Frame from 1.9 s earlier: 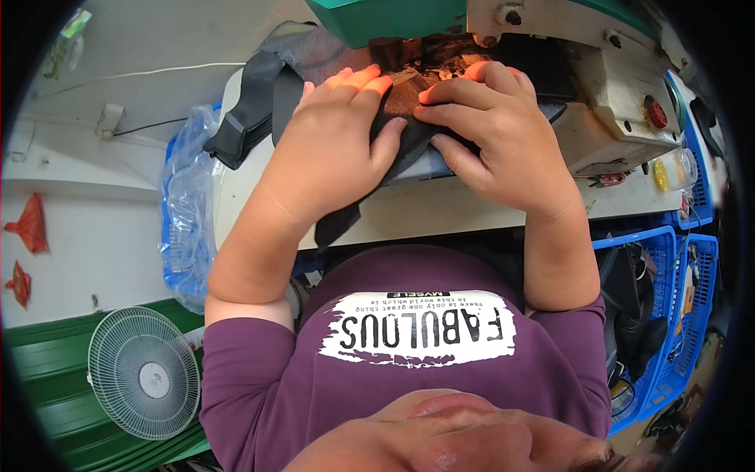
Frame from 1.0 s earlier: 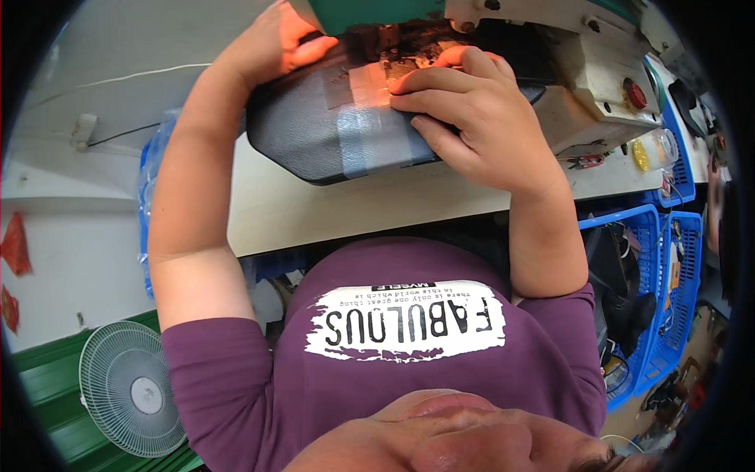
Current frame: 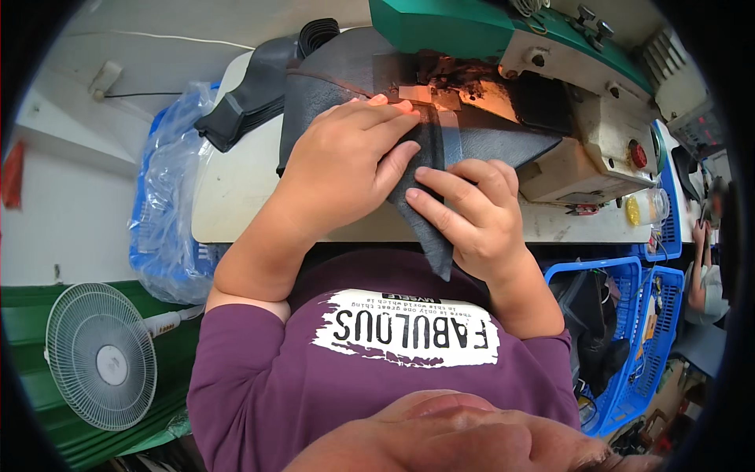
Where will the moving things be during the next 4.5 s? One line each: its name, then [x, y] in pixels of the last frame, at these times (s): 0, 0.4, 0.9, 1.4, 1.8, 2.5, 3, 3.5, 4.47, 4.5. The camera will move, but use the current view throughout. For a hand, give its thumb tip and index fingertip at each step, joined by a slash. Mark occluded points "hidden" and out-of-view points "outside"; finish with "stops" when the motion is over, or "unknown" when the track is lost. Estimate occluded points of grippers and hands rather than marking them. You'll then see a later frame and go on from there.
black leather boot panel: [372, 136] [387, 123] [390, 121] [389, 94] [375, 71] [352, 69] [344, 69] [330, 51] [261, 154] [241, 145]
left hand: [409, 145]/[414, 116] [415, 127]/[421, 95] [418, 125]/[418, 91] [412, 112]/[401, 64] [416, 87]/[411, 53] [408, 99]/[411, 70] [418, 106]/[410, 72] [392, 89]/[411, 50] [248, 158]/[254, 144] [208, 159]/[219, 152]
right hand: [438, 216]/[420, 191] [463, 192]/[442, 163] [466, 192]/[446, 170] [464, 151]/[445, 128] [461, 132]/[446, 109] [458, 136]/[445, 114] [458, 137]/[444, 117] [454, 139]/[442, 119] [462, 117]/[453, 102] [465, 115]/[456, 99]

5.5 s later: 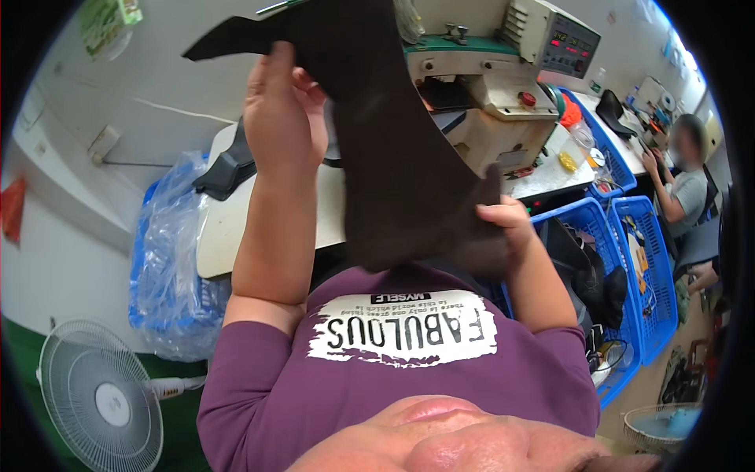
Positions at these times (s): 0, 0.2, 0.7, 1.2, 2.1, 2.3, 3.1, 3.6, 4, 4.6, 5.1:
black leather boot panel: [383, 147] [584, 194] [622, 309] [573, 264] [563, 262] [559, 261] [561, 264] [556, 269] [552, 272] [548, 271] [538, 271]
left hand: [274, 54]/[293, 49] [375, 152]/[382, 137] [374, 229]/[388, 218] [359, 220]/[366, 217] unknown
right hand: [487, 207]/[460, 191] [634, 230]/[618, 213] [656, 274]/[676, 273] [587, 240]/[598, 244] [565, 296]/[570, 276] [552, 291]/[554, 276] [565, 302]/[549, 282] [559, 303]/[546, 281] [559, 312]/[547, 287] [564, 247]/[572, 244] [564, 255]/[573, 262]

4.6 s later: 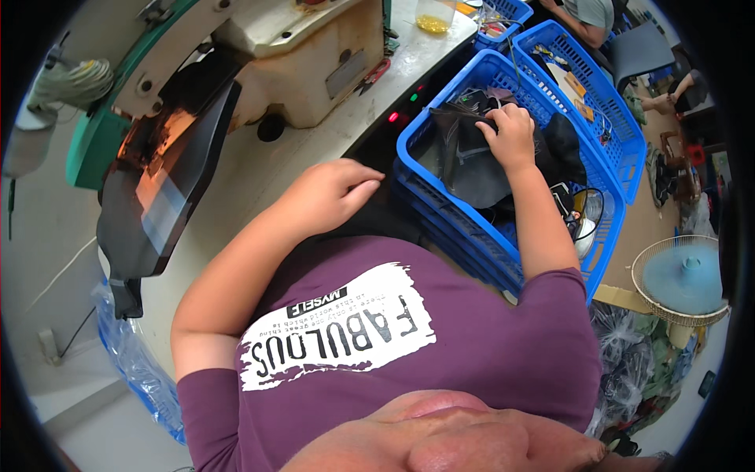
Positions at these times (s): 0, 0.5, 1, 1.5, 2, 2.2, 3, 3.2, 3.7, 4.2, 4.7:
left hand: [371, 184]/[376, 175] [428, 157]/[420, 148] [409, 152]/[414, 133] [425, 172]/[425, 156] [421, 182]/[421, 172] [408, 189]/[421, 173] [327, 229]/[335, 211] [324, 230]/[333, 213] [300, 247]/[311, 228] [190, 305]/[185, 291] [151, 267]/[144, 259]
right hand: [480, 124]/[488, 117] [484, 134]/[499, 137] [489, 139]/[508, 142] [479, 155]/[488, 145] [455, 188]/[445, 170] [455, 187]/[447, 171] [520, 218]/[520, 159] [521, 222]/[520, 161] [522, 219]/[514, 168] [529, 226]/[529, 174] [312, 221]/[325, 213]

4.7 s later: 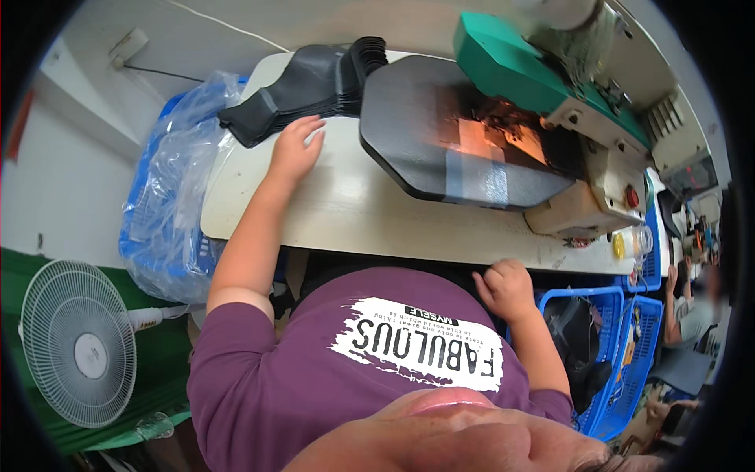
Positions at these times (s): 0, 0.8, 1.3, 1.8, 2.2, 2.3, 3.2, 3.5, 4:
black leather boot panel: [301, 85] [297, 78] [291, 73] [249, 39] [328, 113] [325, 122] [384, 156] [390, 154] [406, 151]
left hand: [321, 133]/[322, 120] [365, 73]/[349, 59] [311, 49]/[317, 49] [231, 28]/[232, 28] [389, 179]/[405, 157] [395, 181]/[413, 164] [444, 164]/[454, 121] [450, 163]/[454, 122] [454, 150]/[438, 122]
right hand: [477, 277]/[492, 285] [436, 239]/[446, 244] [433, 234]/[446, 245] [425, 230]/[438, 240] [438, 240]/[449, 246] [439, 247]/[449, 249] [472, 185]/[475, 152] [486, 183]/[481, 154] [502, 194]/[491, 170]

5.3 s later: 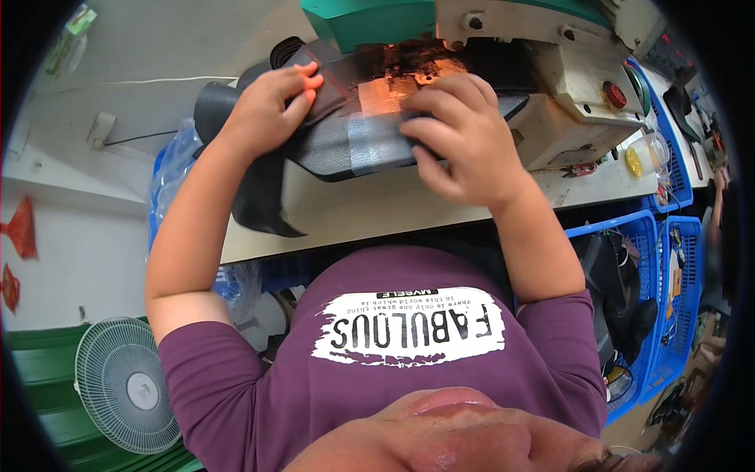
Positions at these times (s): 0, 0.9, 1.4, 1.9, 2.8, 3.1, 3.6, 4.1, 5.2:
black leather boot panel: [271, 136] [354, 197] [360, 196] [381, 184] [368, 132] [347, 109] [339, 104] [335, 83] [335, 139]
left hand: [304, 96]/[313, 79] [377, 121]/[370, 90] [388, 114]/[376, 93] [395, 98]/[380, 95] [345, 66]/[340, 58] [394, 19]/[401, 4] [326, 77]/[318, 72] [342, 85]/[339, 58] [361, 144]/[355, 118]
right hand: [423, 149]/[407, 134] [418, 226]/[401, 208] [436, 224]/[426, 205] [481, 225]/[481, 208] [445, 155]/[434, 139] [412, 137]/[415, 112] [396, 137]/[402, 104] [396, 134]/[405, 109] [420, 170]/[405, 121]

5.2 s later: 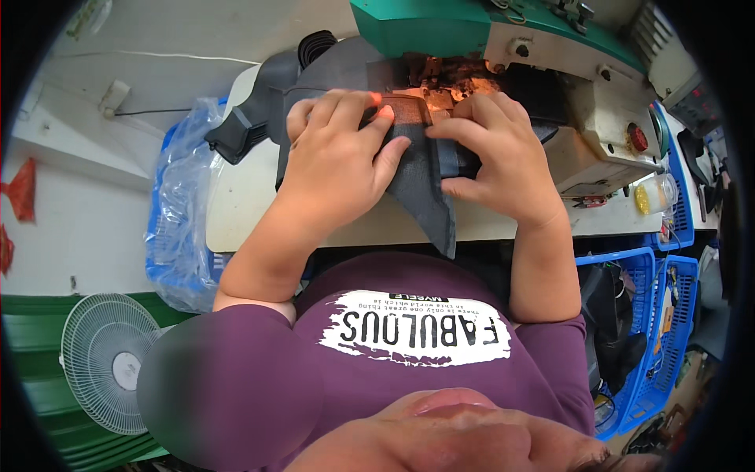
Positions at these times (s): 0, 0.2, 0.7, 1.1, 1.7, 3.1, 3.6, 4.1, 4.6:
black leather boot panel: [366, 142] [377, 143] [384, 129] [378, 118] [365, 82] [352, 65] [315, 129] [236, 169] [467, 151]
left hand: [391, 151]/[388, 123] [402, 140]/[409, 113] [408, 119]/[412, 95] [403, 123]/[401, 83] [398, 90]/[400, 49] [346, 68]/[371, 52] [291, 176]/[294, 169] [106, 144]/[112, 107] [293, 70]/[338, 43]
right hand: [445, 185]/[439, 135] [451, 178]/[428, 146] [473, 176]/[440, 168] [463, 179]/[439, 167] [454, 130]/[437, 112] [446, 133]/[436, 120] [454, 126]/[446, 115] [407, 238]/[394, 175] [538, 262]/[519, 225]

